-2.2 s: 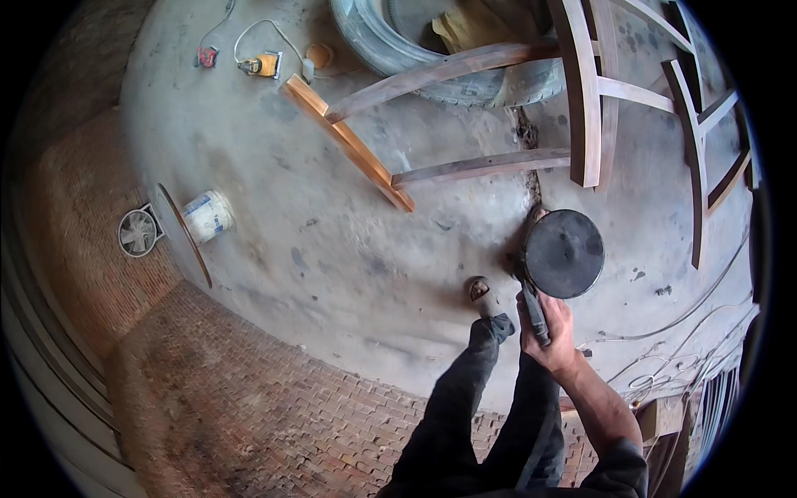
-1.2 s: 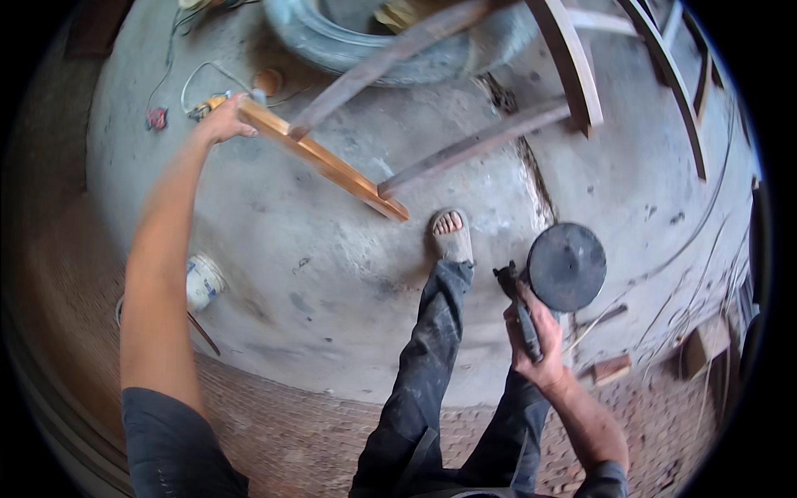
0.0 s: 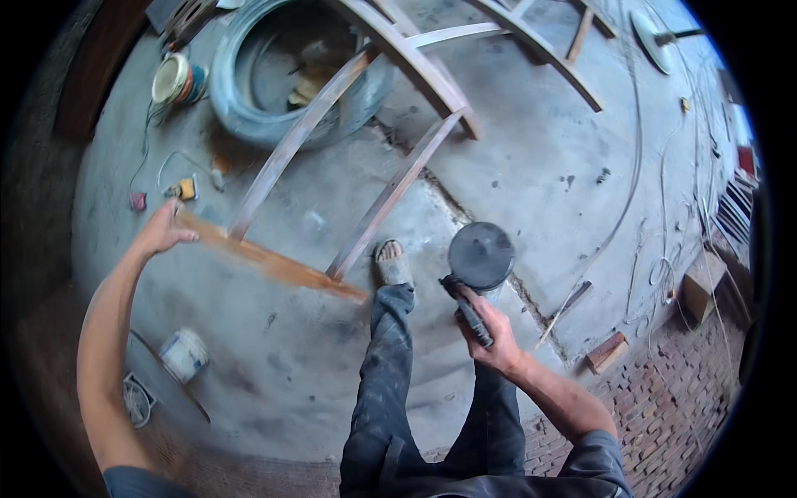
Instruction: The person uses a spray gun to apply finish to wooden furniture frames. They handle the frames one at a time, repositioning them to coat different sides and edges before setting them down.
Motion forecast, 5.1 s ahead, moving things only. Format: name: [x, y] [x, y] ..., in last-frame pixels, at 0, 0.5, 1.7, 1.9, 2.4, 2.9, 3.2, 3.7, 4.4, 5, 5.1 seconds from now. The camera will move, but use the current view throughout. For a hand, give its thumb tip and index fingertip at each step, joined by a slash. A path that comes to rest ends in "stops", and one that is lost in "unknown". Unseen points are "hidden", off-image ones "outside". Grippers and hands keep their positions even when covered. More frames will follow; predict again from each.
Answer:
black spray gun with cup: [471, 279] [382, 241] [345, 209] [344, 211] [338, 209] [346, 219] [341, 217] stops
wooden frame with orange-stained leg: [342, 162] [341, 151] [341, 144] stops
left hand: [193, 236]/[183, 206] [205, 199]/[200, 176] [421, 266]/[421, 256] stops
right hand: [464, 321]/[464, 288] [393, 281]/[378, 253] [366, 232]/[348, 219] [366, 236]/[346, 221] [361, 235]/[340, 220] [369, 241]/[347, 227] [365, 241]/[343, 225] stops

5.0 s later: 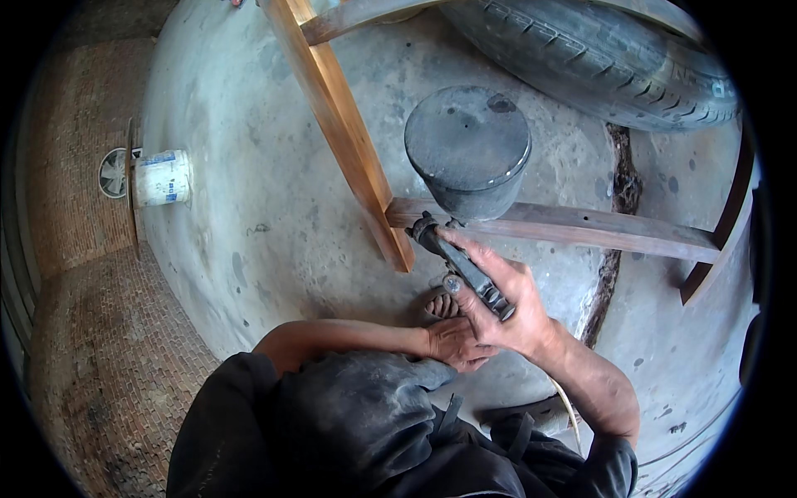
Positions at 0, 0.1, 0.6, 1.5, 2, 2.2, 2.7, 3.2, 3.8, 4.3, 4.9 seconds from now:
black spray gun with cup: [463, 212] [463, 220] [462, 160] [438, 72] [440, 73] [449, 96] [440, 59] [472, 149] [477, 221] [475, 238] [481, 267]
right hand: [459, 290]/[448, 236] [461, 297]/[448, 245] [456, 256]/[443, 188] [430, 166]/[416, 93] [436, 172]/[418, 97] [444, 190]/[424, 115] [430, 154]/[413, 82] [465, 243]/[445, 168] [469, 295]/[460, 239] [466, 309]/[460, 255] [477, 334]/[467, 285]

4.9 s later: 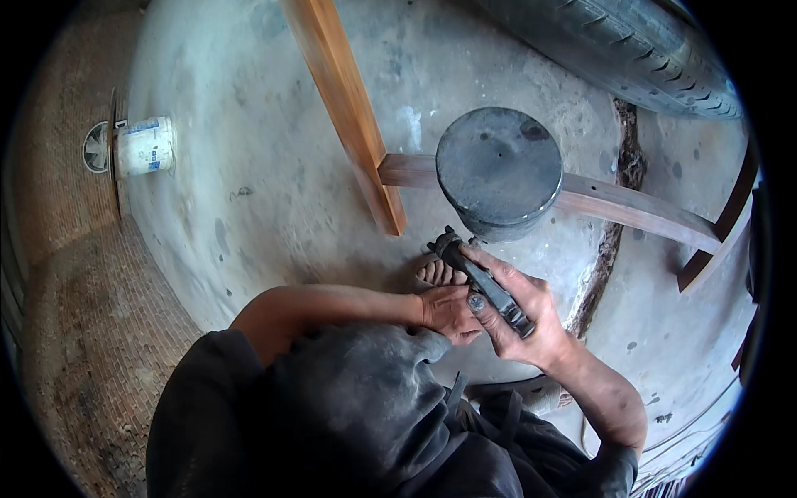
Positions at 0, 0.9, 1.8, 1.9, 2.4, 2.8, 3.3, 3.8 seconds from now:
black spray gun with cup: [486, 229] [479, 231] [468, 253] [465, 260] [490, 216] [490, 196] [536, 295] hidden
left hand: [475, 335]/[487, 323] [479, 332]/[486, 324] [477, 335]/[481, 323] [473, 336]/[475, 326] [478, 331]/[481, 323] [475, 332]/[483, 325] [462, 322]/[475, 314] [228, 420]/[233, 388]
right hand: [479, 302]/[471, 248] [477, 303]/[465, 250] [475, 314]/[464, 271] [474, 321]/[462, 280] [474, 292]/[471, 234] [474, 285]/[465, 220] [432, 439]/[455, 335] unknown

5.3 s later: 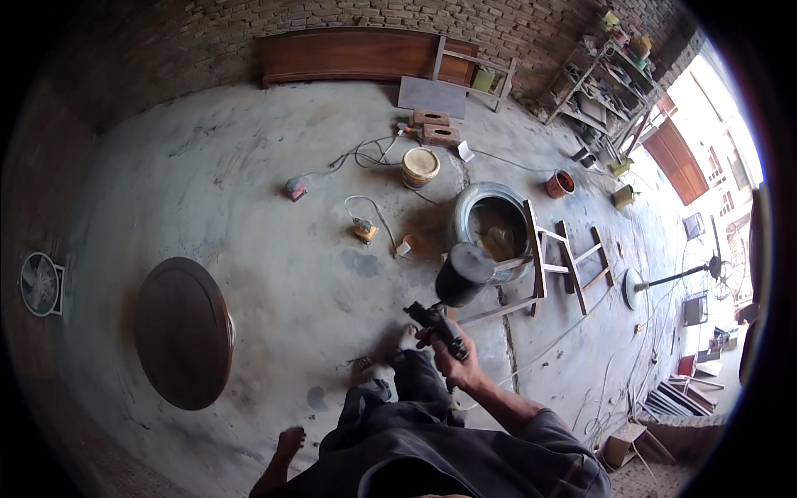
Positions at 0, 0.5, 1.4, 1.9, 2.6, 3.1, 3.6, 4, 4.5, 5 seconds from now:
black spray gun with cup: [448, 303] [472, 219] [557, 156] [580, 132] [592, 120] [587, 108] [569, 119] stops
left hand: [301, 428]/[304, 432] [288, 347]/[291, 354] [352, 199]/[346, 208] [373, 136]/[364, 142] [457, 122]/[448, 124] [468, 92]/[460, 91] [478, 71]/[477, 64] [470, 69]/[469, 65] [473, 72]/[470, 68] [477, 78]/[475, 75]
right hand: [434, 338]/[428, 322] [455, 239]/[450, 235] [544, 158]/[540, 161] [569, 131]/[570, 134] [587, 119]/[586, 119] [581, 103]/[579, 108] [562, 112]/[558, 119] stops

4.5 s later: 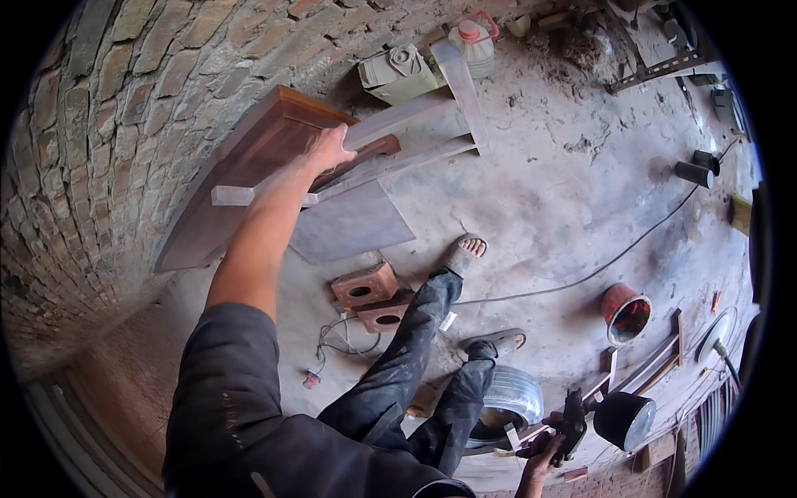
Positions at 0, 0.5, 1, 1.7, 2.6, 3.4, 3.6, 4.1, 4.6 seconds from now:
black spray gun with cup: [596, 421] [599, 421] [590, 425] outside outside outside outside outside outside
pale unfinished wooden frame: [361, 156] [366, 184] [381, 186] [425, 299] [571, 335] [671, 418] [666, 433] [632, 483] outside
left hand: [355, 156]/[344, 130] [371, 194]/[363, 173] [379, 199]/[369, 181] [365, 332]/[361, 290] [521, 363]/[543, 332] [668, 432]/[686, 414] [668, 443]/[684, 430] [637, 487]/[642, 486] outside
right hand: [564, 432]/[555, 419] [564, 435]/[556, 424] [552, 442]/[555, 422] outside outside outside outside outside outside

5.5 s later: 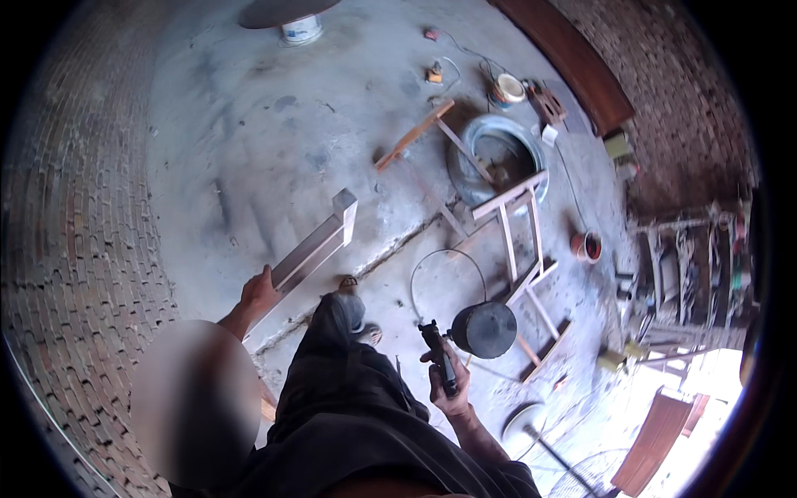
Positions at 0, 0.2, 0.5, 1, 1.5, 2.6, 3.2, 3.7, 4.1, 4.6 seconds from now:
black spray gun with cup: [458, 342] [446, 374] [420, 362] [409, 295] [415, 267] [413, 258] stops
pale unfinished wooden frame: [289, 280] [299, 267] [328, 245] [332, 219] [341, 202] [333, 214] stops
left hand: [276, 291]/[267, 271] [288, 274]/[284, 247] [314, 243]/[320, 229] [321, 216]/[330, 200] [336, 187]/[341, 166] [331, 211]/[335, 194] stops
right hand: [435, 368]/[440, 339] [420, 392]/[430, 369] [395, 373]/[406, 356] [384, 305]/[396, 292] [393, 275]/[404, 265] [392, 266]/[403, 254] stops

